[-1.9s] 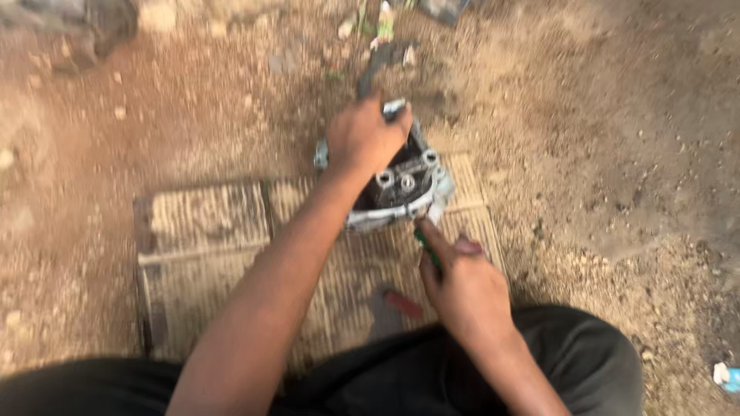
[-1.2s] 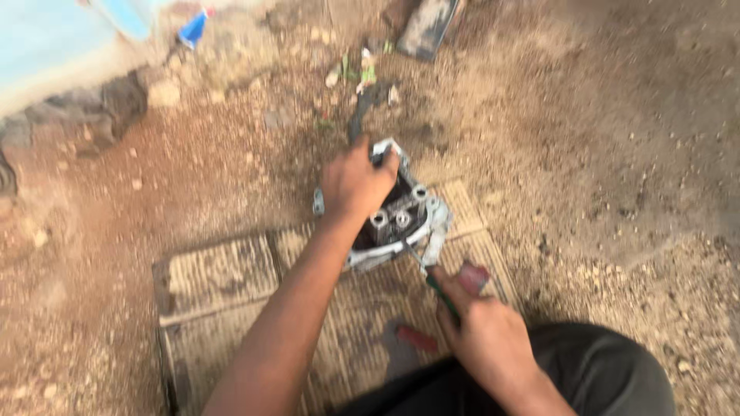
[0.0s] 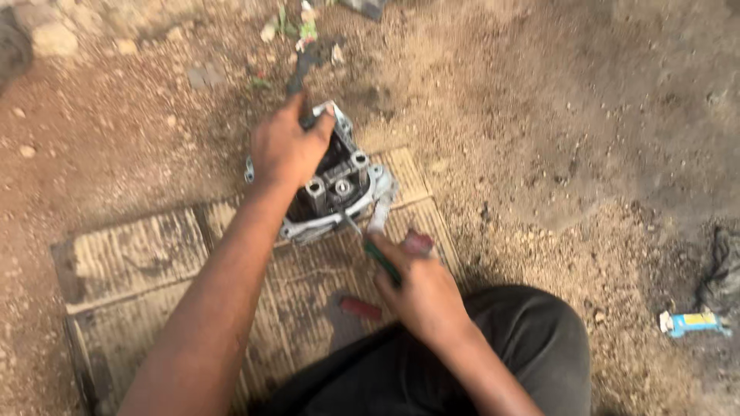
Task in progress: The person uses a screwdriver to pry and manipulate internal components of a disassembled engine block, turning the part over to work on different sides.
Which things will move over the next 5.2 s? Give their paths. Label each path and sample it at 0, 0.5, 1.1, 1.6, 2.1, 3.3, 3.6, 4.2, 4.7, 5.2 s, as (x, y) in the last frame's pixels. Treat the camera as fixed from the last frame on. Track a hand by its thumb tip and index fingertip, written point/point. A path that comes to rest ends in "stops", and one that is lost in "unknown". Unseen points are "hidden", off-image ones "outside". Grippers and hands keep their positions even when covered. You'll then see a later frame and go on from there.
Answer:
green-handled screwdriver: (372, 248) (358, 247) (352, 258) (339, 255) (364, 280) (378, 244) (378, 245) (372, 242) (381, 235) (419, 229)
left hand: (332, 116)/(303, 94) (335, 129)/(310, 119) (336, 118)/(306, 106) (334, 115)/(307, 106) (325, 111)/(309, 106) (342, 127)/(321, 96) (338, 127)/(305, 82) (344, 124)/(311, 87) (341, 120)/(317, 108) (333, 115)/(304, 83)
right hand: (377, 277)/(372, 232) (362, 279)/(365, 239) (350, 288)/(355, 239) (336, 277)/(349, 237) (367, 307)/(368, 267) (382, 266)/(381, 228) (379, 264)/(382, 226) (371, 265)/(379, 227) (391, 260)/(386, 223) (417, 253)/(422, 225)

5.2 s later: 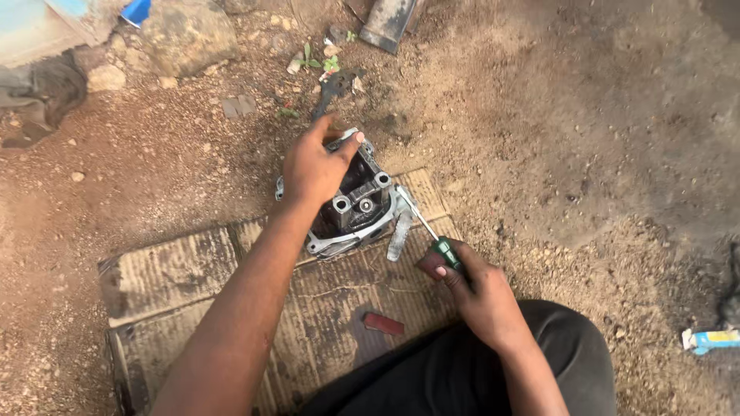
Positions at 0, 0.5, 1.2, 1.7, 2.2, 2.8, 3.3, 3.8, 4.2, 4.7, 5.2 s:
green-handled screwdriver: (443, 247) (442, 239) (295, 287) (228, 273) (297, 311) (383, 340) outside (493, 161) (445, 173) (465, 185) (451, 231)
left hand: (362, 141)/(335, 113) (391, 220)/(383, 202) outside outside outside (25, 320)/(55, 299) (141, 308)/(149, 289) (362, 248)/(285, 172) (379, 249)/(307, 172) (372, 224)/(301, 150) (384, 244)/(346, 174)
right hand: (441, 270)/(445, 243) (436, 259)/(441, 237) (312, 304)/(303, 271) (269, 298)/(229, 266) (312, 324)/(313, 298) (394, 350)/(395, 336) outside/(323, 408) (500, 187)/(488, 182) (450, 191)/(457, 182) (488, 189)/(489, 189) (479, 239)/(494, 228)

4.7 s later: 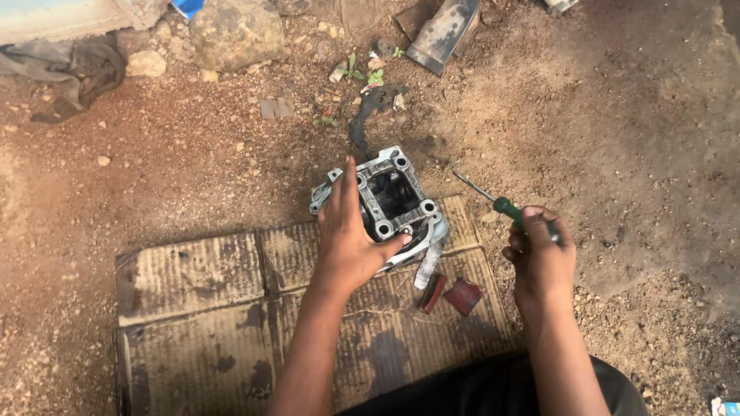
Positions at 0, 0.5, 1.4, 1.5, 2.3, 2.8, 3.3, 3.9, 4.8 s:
metal engine block: (382, 208) (384, 216) (391, 215) (388, 214) (388, 218) (388, 221) (388, 221) (386, 222) (386, 227)
green-handled screwdriver: (504, 207) (509, 260) (472, 230) (465, 227) (455, 225) (450, 232) (434, 242) (417, 254) (433, 267)
left hand: (409, 239)/(345, 155) (420, 261)/(398, 188) (418, 270)/(403, 198) (418, 269)/(401, 195) (421, 267)/(397, 195) (420, 269)/(397, 198) (420, 260)/(393, 195) (422, 253)/(388, 195) (420, 255)/(366, 197)
right hand: (529, 214)/(529, 213) (544, 273)/(555, 262) (492, 227)/(493, 222) (482, 228)/(486, 223) (459, 227)/(472, 223) (458, 227)/(465, 224) (435, 248)/(448, 240) (414, 270)/(430, 256) (435, 292)/(444, 273)

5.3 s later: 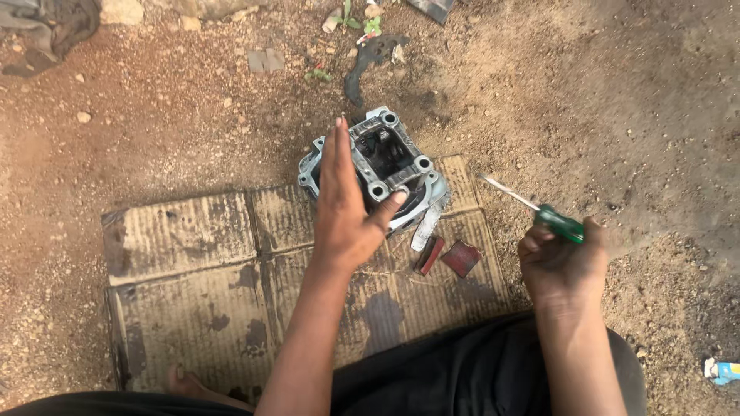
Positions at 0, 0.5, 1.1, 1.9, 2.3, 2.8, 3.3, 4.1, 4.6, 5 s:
metal engine block: (375, 170) (370, 168) (366, 174) (358, 179) (360, 179) (366, 176) (373, 170) (372, 166) stops
green-handled screwdriver: (547, 215) (525, 199) (439, 233) (440, 231) (442, 238) (442, 232) (461, 214) (471, 214) (456, 216) (463, 215)
left hand: (406, 193)/(336, 120) (405, 192)/(342, 121) (348, 170)/(303, 119) (355, 173)/(314, 129) (359, 171)/(318, 129) (360, 167)/(321, 126) (359, 162)/(319, 125) (364, 160)/(309, 123) (367, 162)/(317, 120) (413, 208)/(337, 124)
right hand: (595, 220)/(562, 216) (575, 201)/(562, 198) (450, 246)/(459, 238) (459, 242)/(462, 240) (457, 245)/(463, 245) (461, 239)/(465, 239) (472, 222)/(478, 215) (488, 217)/(495, 219) (484, 218)/(487, 219) (504, 211)/(500, 216)

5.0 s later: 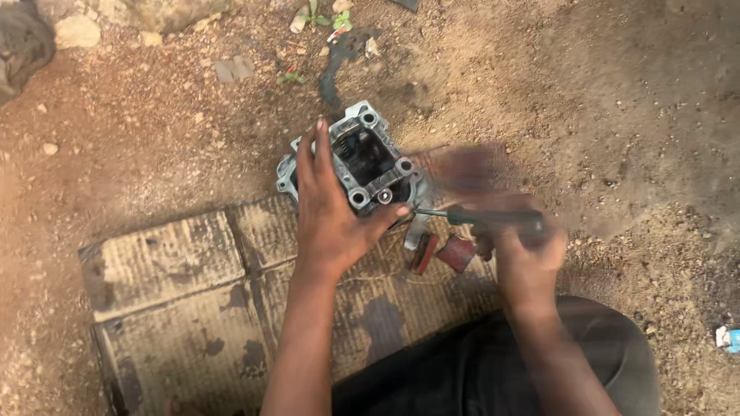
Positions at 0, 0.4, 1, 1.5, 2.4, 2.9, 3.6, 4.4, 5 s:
green-handled screwdriver: (459, 215) (499, 226) (446, 236) (432, 219) (433, 261) (416, 250) (401, 236) (423, 243) (452, 261)
left hand: (406, 212)/(317, 130) (410, 194)/(320, 121) (396, 186)/(311, 91) (394, 159)/(304, 65) (397, 156)/(306, 67) (400, 175)/(314, 75) (398, 169)/(317, 78) (393, 174)/(320, 80) (384, 171)/(311, 74)
right hand: (502, 208)/(498, 213) (544, 201)/(536, 208) (462, 239)/(461, 232) (456, 224)/(449, 217) (451, 275)/(459, 272) (424, 256)/(431, 257) (410, 259)/(420, 251) (435, 246)/(440, 248) (478, 271)/(480, 269)

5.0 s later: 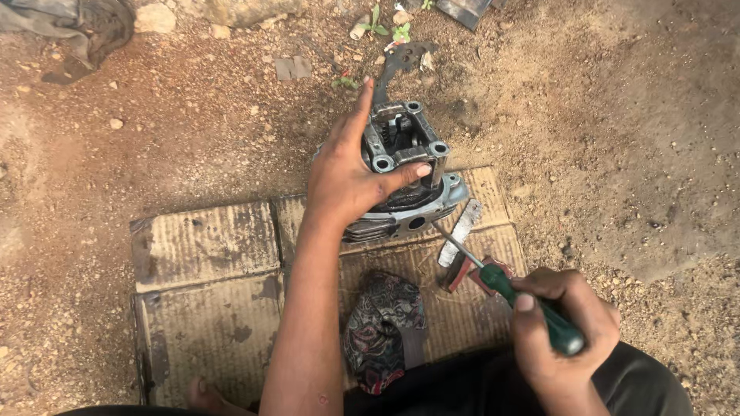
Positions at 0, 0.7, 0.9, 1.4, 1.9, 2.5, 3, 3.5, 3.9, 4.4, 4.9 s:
green-handled screwdriver: (494, 276) (450, 262) (448, 269) (453, 266) (455, 267) (457, 269) (441, 257) (445, 272) (436, 261) (442, 273) (429, 254)
right hand: (522, 290)/(523, 287) (468, 281)/(474, 277) (463, 286)/(471, 284) (475, 283)/(479, 279) (478, 283)/(481, 279) (476, 283)/(479, 277) (455, 281)/(466, 274) (449, 284)/(458, 276) (444, 283)/(451, 275) (442, 284)/(451, 271) (429, 287)/(445, 272)

